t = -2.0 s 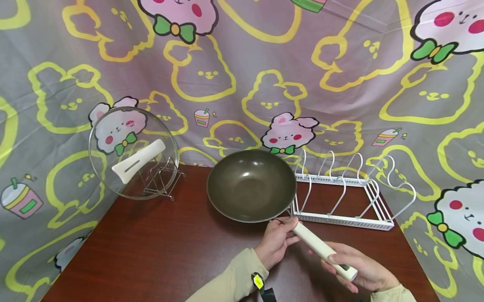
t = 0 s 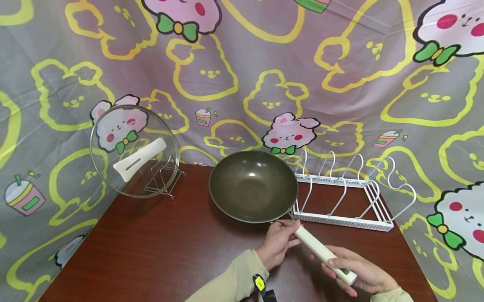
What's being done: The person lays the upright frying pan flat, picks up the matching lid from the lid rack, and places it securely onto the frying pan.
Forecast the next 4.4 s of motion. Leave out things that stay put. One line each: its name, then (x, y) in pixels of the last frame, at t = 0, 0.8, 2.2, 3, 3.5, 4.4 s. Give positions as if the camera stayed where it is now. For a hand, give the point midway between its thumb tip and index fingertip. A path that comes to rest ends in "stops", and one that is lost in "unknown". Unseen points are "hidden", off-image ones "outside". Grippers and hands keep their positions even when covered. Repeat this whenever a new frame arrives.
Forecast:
left hand: (298, 223) (290, 244) (168, 148) (148, 150) stops

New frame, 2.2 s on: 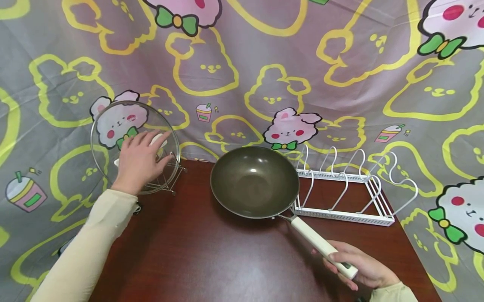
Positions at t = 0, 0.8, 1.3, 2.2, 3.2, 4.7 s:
glass lid with white handle: (135, 148) (135, 149) (135, 148) (135, 148) (136, 148) (130, 140)
left hand: (169, 145) (149, 147) (145, 145) (145, 146) (144, 145) (139, 138)

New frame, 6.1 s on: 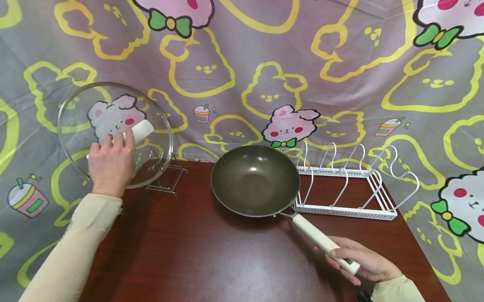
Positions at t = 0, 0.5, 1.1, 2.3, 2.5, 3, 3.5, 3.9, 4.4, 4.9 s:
glass lid with white handle: (116, 136) (111, 132) (110, 128) (142, 140) (147, 141) (155, 146) (163, 148) (169, 149) (172, 151) (175, 153)
left hand: (125, 136) (121, 130) (120, 127) (146, 140) (150, 143) (158, 146) (164, 148) (171, 149) (174, 149) (178, 153)

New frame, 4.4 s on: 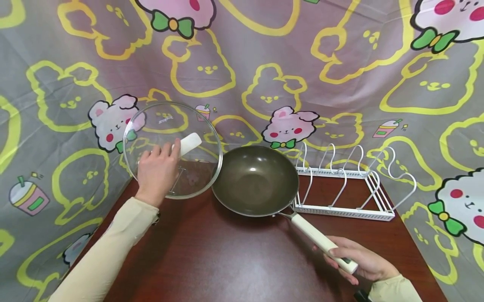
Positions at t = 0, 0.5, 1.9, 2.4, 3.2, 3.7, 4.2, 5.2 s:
glass lid with white handle: (173, 150) (176, 153) (183, 159) (185, 161) (189, 163) (190, 164) (193, 165) (195, 166)
left hand: (175, 149) (179, 153) (184, 153) (185, 155) (189, 155) (190, 157) (192, 158) (195, 160)

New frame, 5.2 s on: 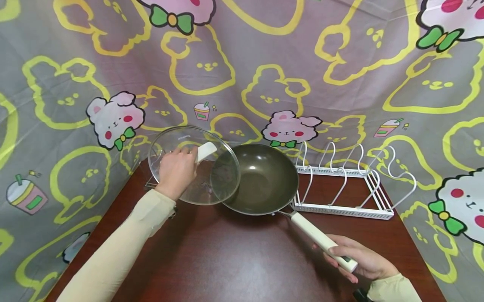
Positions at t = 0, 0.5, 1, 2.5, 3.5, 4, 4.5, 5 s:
glass lid with white handle: (194, 165) (196, 166) (197, 167) (204, 169) (208, 170) (211, 171) (214, 172) (216, 173)
left hand: (194, 159) (195, 158) (197, 160) (203, 162) (208, 163) (211, 162) stops

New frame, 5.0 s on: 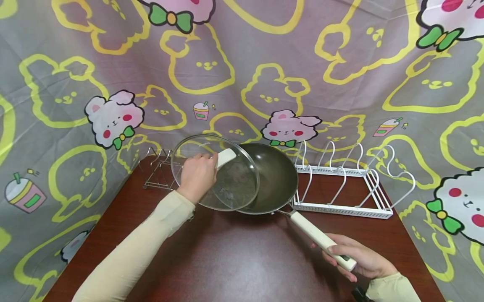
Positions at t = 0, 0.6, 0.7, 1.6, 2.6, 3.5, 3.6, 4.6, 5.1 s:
glass lid with white handle: (216, 172) (218, 173) (218, 174) (221, 174) (227, 175) (232, 176) (232, 176) (236, 176) (238, 177)
left hand: (214, 163) (217, 164) (217, 164) (220, 163) (226, 164) (231, 164) (232, 164) (235, 165) (236, 165)

